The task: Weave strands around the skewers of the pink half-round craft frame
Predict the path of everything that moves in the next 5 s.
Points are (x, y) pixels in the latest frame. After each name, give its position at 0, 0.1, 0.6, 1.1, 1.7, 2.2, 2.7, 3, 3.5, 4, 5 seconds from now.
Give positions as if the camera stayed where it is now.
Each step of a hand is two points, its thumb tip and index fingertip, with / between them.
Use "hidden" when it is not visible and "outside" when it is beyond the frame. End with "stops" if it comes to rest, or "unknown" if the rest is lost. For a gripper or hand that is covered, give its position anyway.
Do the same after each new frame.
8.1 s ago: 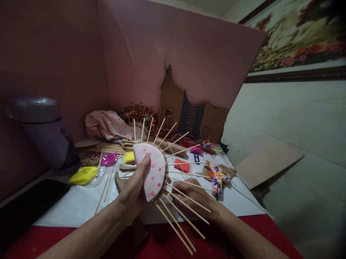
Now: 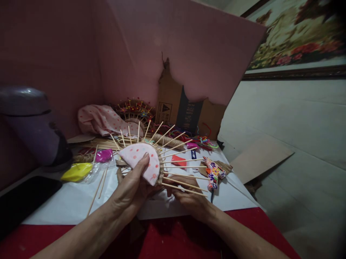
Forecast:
pink half-round craft frame with skewers: (142, 160) (142, 160) (137, 158) (133, 155) (133, 153) (125, 151) (125, 151) (124, 151) (145, 163) (155, 171) (128, 150)
thin jute twine strand: hidden hidden (160, 185) (160, 181) (164, 174) (165, 170) (164, 167) (163, 168) hidden hidden (167, 167)
left hand: (152, 158)/(156, 158) (151, 158)/(156, 159) (148, 157)/(152, 159) (146, 153)/(149, 158) (148, 154)/(151, 160) (141, 151)/(144, 153) unknown
right hand: (169, 188)/(166, 197) (169, 188)/(167, 197) (164, 193)/(158, 195) (166, 191)/(163, 192) (175, 173)/(177, 179) (180, 169)/(181, 174) (182, 168)/(180, 168) (181, 170)/(179, 170) (174, 170)/(174, 174) (173, 173)/(174, 176) (186, 168)/(188, 176)

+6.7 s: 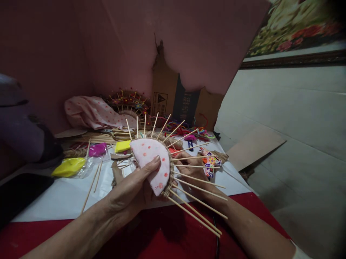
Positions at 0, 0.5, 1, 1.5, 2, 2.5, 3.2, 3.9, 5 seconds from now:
pink half-round craft frame with skewers: (154, 163) (149, 159) (132, 145) (126, 142) (142, 152) (155, 164) (148, 159) (132, 148) (160, 173)
left hand: (163, 162)/(164, 161) (159, 159)/(161, 158) (144, 147)/(148, 146) (140, 144)/(143, 144) (149, 151)/(155, 152) (164, 165)/(165, 161) (160, 167)/(164, 161) (146, 155)/(146, 147) (171, 180)/(172, 167)
right hand: (174, 159)/(173, 163) (175, 158)/(173, 160) (181, 154)/(182, 159) (186, 156)/(187, 159) (177, 158)/(177, 163) (172, 162)/(171, 166) (174, 159)/(174, 163) (190, 153)/(189, 151) (172, 163)/(171, 168)

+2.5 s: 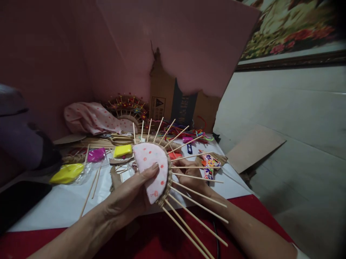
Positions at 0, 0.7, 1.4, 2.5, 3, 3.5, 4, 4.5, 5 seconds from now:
pink half-round craft frame with skewers: (152, 168) (146, 164) (130, 153) (158, 178) (152, 174) (138, 162) (136, 161) (137, 161) (141, 165)
left hand: (162, 170)/(164, 166) (158, 172)/(162, 165) (144, 160)/(144, 151) (169, 185)/(169, 171) (162, 183)/(165, 172) (149, 170)/(150, 160) (148, 169)/(148, 158) (151, 168)/(151, 159) (152, 175)/(155, 166)
right hand: (171, 166)/(170, 170) (173, 163)/(173, 167) (187, 156)/(187, 155) (171, 167)/(170, 172) (170, 167)/(169, 172) (181, 157)/(180, 160) (186, 157)/(184, 159) (188, 155)/(187, 157) (183, 154)/(183, 156)

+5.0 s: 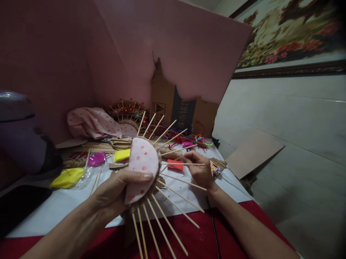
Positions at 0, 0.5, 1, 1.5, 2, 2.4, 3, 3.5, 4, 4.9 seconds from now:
pink half-round craft frame with skewers: (142, 169) (154, 182) (152, 183) (152, 188) (151, 190) (151, 188) (145, 184) (142, 186) (156, 206) (154, 204)
left hand: (153, 179)/(155, 171) (163, 184)/(167, 182) (161, 178)/(162, 176) (159, 185)/(163, 180) (160, 186)/(161, 183) (161, 186)/(161, 178) (156, 183)/(156, 179) (156, 185)/(156, 181) (170, 186)/(168, 185) (162, 190)/(164, 181)
right hand: (183, 158)/(183, 160) (172, 171)/(171, 174) (171, 172)/(171, 177) (171, 171)/(170, 174) (172, 169)/(172, 173) (176, 164)/(176, 168) (191, 153)/(190, 155) (192, 152)/(190, 153) (174, 165)/(171, 167) (174, 167)/(173, 169)

